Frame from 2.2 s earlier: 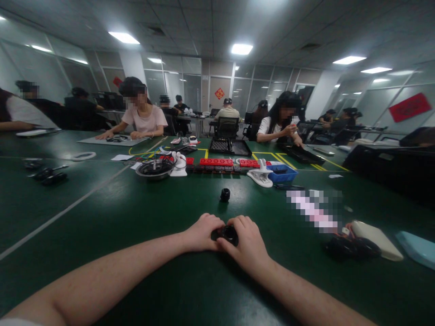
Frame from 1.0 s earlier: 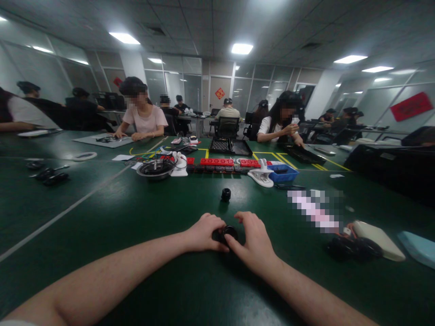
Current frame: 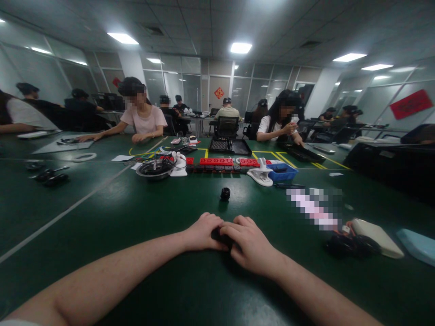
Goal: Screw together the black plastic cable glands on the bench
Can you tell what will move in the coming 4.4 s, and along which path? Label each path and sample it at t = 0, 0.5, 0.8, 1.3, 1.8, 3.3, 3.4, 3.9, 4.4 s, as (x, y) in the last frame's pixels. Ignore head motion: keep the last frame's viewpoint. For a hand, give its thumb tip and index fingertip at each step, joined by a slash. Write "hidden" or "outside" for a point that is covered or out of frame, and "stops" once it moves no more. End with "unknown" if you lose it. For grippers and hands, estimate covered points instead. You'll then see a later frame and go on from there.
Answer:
right hand: (305, 245)/(290, 239) (305, 240)/(293, 228) (293, 238)/(299, 224) (304, 238)/(289, 227) (302, 234)/(295, 220) (301, 231)/(298, 213) (296, 235)/(300, 219) (299, 239)/(292, 226) (309, 236)/(287, 219)

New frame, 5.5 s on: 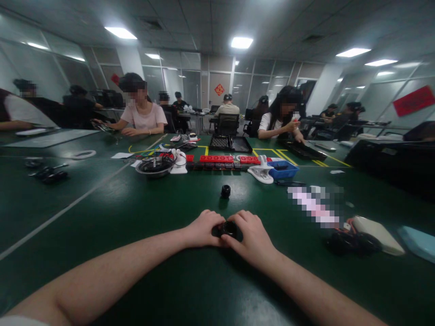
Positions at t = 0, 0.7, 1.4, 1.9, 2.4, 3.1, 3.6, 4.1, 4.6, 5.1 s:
right hand: (295, 235)/(297, 223) (306, 237)/(290, 216) (295, 235)/(296, 223) (307, 239)/(288, 221) (294, 236)/(303, 220) (305, 236)/(289, 221) (298, 228)/(301, 212) (292, 235)/(295, 223) (301, 238)/(287, 222) (298, 228)/(295, 210)

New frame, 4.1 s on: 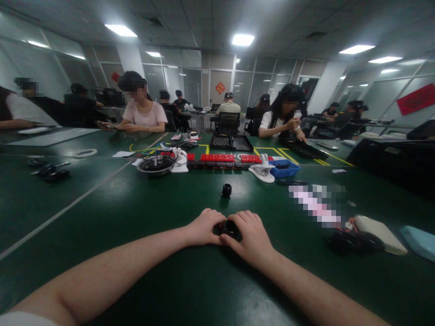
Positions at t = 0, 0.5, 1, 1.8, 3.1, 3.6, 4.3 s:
right hand: (293, 234)/(296, 221) (302, 237)/(288, 221) (299, 226)/(296, 209) (296, 234)/(293, 222) (293, 234)/(302, 215) (298, 236)/(294, 222) (312, 236)/(288, 223)

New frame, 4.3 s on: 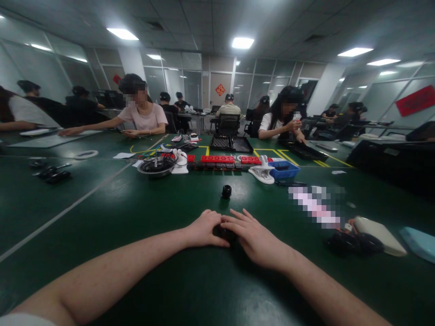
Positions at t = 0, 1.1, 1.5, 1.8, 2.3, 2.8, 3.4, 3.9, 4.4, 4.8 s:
black cable gland body: (219, 232) (220, 231) (220, 231) (222, 231) (221, 233) (228, 233) stops
black cable gland cap nut: (230, 235) (230, 232) (230, 233) (231, 230) (233, 231) (252, 209) (253, 223) (248, 229) (245, 228) hidden
left hand: (297, 245)/(296, 226) (297, 245)/(294, 227) (297, 246)/(298, 225) (297, 246)/(294, 227) (297, 246)/(296, 225) (298, 248)/(297, 227) (297, 245)/(297, 226) (297, 244)/(297, 225) (297, 244)/(297, 215) (285, 211)/(284, 203)
right hand: (312, 237)/(288, 224) (301, 236)/(291, 224) (308, 236)/(288, 227) (306, 222)/(298, 213) (289, 241)/(294, 219) (312, 212)/(316, 196) (319, 229)/(320, 215) (314, 236)/(319, 223) (313, 234)/(310, 207) (294, 238)/(287, 218)

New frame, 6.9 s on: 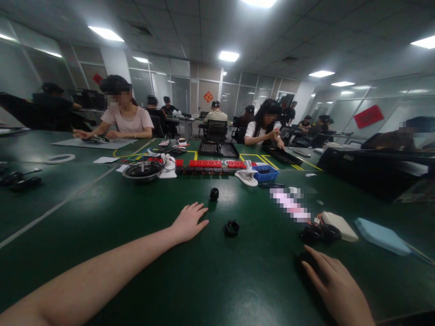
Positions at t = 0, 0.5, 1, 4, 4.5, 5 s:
black cable gland body: (309, 264) (321, 258) (331, 254) hidden hidden hidden
black cable gland cap nut: (232, 228) (232, 228) (232, 228) hidden hidden (328, 248)

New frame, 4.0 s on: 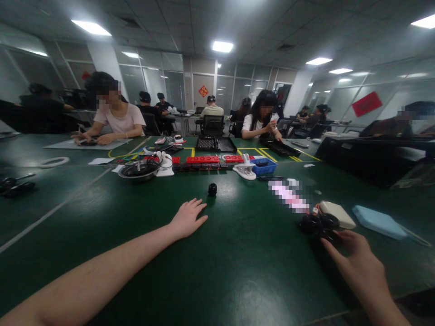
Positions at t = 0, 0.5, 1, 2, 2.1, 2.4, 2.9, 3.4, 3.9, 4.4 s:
assembled black cable gland: (212, 189) (212, 189) (212, 189) (212, 189) (212, 189) (212, 189) (206, 196) (203, 200) (199, 220) (200, 252)

